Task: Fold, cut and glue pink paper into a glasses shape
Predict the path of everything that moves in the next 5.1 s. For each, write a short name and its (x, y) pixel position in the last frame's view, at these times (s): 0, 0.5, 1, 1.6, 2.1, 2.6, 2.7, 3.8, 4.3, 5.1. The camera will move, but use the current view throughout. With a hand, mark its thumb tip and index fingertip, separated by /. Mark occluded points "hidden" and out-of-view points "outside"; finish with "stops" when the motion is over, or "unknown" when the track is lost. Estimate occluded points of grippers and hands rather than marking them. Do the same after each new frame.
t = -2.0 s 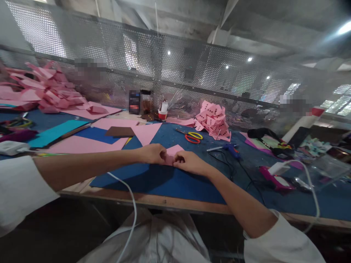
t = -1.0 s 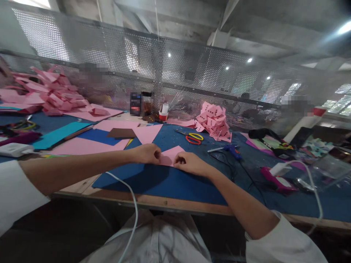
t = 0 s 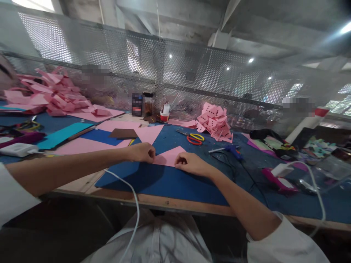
left hand: (151, 161)/(152, 161) (147, 160)/(148, 161) (145, 160)/(145, 160) (142, 159)/(142, 160) (143, 160)/(142, 160) (156, 162)/(157, 160) (161, 164)/(162, 162) (161, 161)/(161, 162) stops
right hand: (178, 166)/(176, 166) (178, 166)/(176, 166) (178, 166)/(176, 166) (177, 166)/(176, 166) (177, 166)/(176, 166) (176, 166)/(176, 165) (176, 166)/(175, 165) (178, 164)/(177, 165) (180, 164)/(181, 164) (189, 166)/(189, 166)

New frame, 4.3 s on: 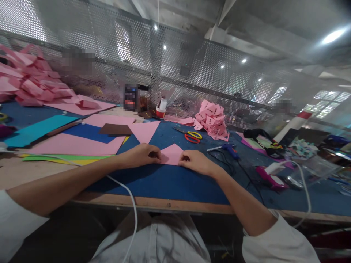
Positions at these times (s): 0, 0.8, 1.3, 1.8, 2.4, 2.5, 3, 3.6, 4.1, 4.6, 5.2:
left hand: (162, 161)/(159, 161) (163, 161)/(159, 161) (162, 161)/(159, 162) (161, 161)/(159, 161) (161, 161)/(159, 161) (161, 161)/(159, 161) (161, 160)/(169, 164) (158, 162)/(171, 165) (166, 171)/(174, 165) (170, 174)/(179, 165) (171, 173)/(179, 166)
right hand: (179, 164)/(180, 164) (188, 165)/(188, 165) (190, 166)/(190, 165) (195, 167)/(195, 167) (198, 167)/(200, 166) (198, 167)/(200, 165) (198, 167)/(201, 165) (198, 167)/(201, 166) (198, 167)/(201, 166) (200, 167)/(202, 166) (205, 168)/(208, 167)

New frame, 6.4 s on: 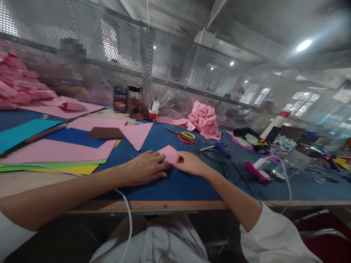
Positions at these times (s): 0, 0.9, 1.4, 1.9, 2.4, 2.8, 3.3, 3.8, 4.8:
left hand: (166, 175)/(172, 167) (166, 174)/(173, 166) (166, 174)/(174, 166) (162, 163)/(164, 165) (147, 162)/(145, 163) (149, 161)/(144, 163) (146, 162)/(140, 163) (141, 163)/(139, 162) (166, 164)/(163, 164)
right hand: (177, 165)/(178, 164) (199, 165)/(197, 166) (198, 156)/(197, 157) (172, 165)/(171, 165) (172, 166)/(171, 165) (172, 165)/(170, 165) (172, 165)/(171, 165) (172, 165)/(170, 165) (175, 165)/(170, 165)

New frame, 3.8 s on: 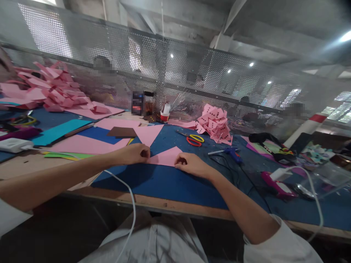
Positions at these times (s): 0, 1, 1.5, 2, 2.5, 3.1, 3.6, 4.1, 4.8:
left hand: (148, 161)/(147, 160) (171, 164)/(169, 164) (166, 164)/(168, 165) (162, 163)/(162, 164) (157, 163)/(157, 163) (151, 161)/(151, 162) (145, 161)/(146, 161) (142, 160)/(142, 161) (162, 163)/(163, 163)

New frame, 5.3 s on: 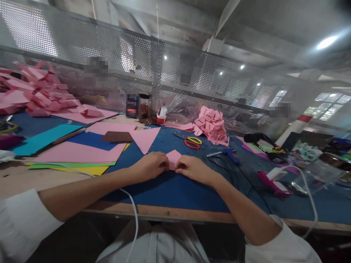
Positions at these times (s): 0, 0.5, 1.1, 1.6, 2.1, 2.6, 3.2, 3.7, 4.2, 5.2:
left hand: (167, 166)/(167, 168) (166, 165)/(165, 166) (167, 166)/(164, 166) (168, 166)/(163, 166) (163, 166)/(160, 165) (157, 165)/(155, 166) (152, 165)/(151, 165) (150, 165)/(148, 165) stops
right hand: (177, 172)/(176, 170) (177, 169)/(178, 169) (180, 168)/(181, 169) (184, 169)/(184, 169) (186, 169)/(186, 169) (187, 169)/(187, 169) (188, 169)/(189, 170) (188, 169)/(189, 169) (189, 169)/(189, 169) (194, 171)/(197, 170)

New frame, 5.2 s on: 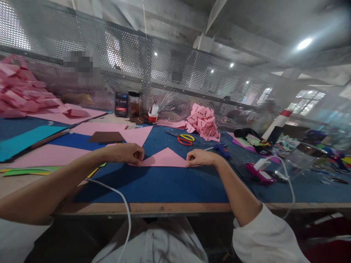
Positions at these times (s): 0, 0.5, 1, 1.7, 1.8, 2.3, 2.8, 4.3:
left hand: (140, 165)/(138, 163) (140, 165)/(141, 165) (139, 164)/(143, 165) (152, 160)/(151, 162) (153, 161)/(156, 162) (162, 161)/(158, 164) (165, 163)/(166, 163) (165, 163)/(166, 164)
right hand: (187, 167)/(190, 166) (190, 167)/(194, 167) (189, 167)/(190, 165) (182, 165)/(181, 164) (183, 164)/(178, 164) (171, 163)/(173, 164) (172, 165)/(172, 164) (175, 166)/(174, 166)

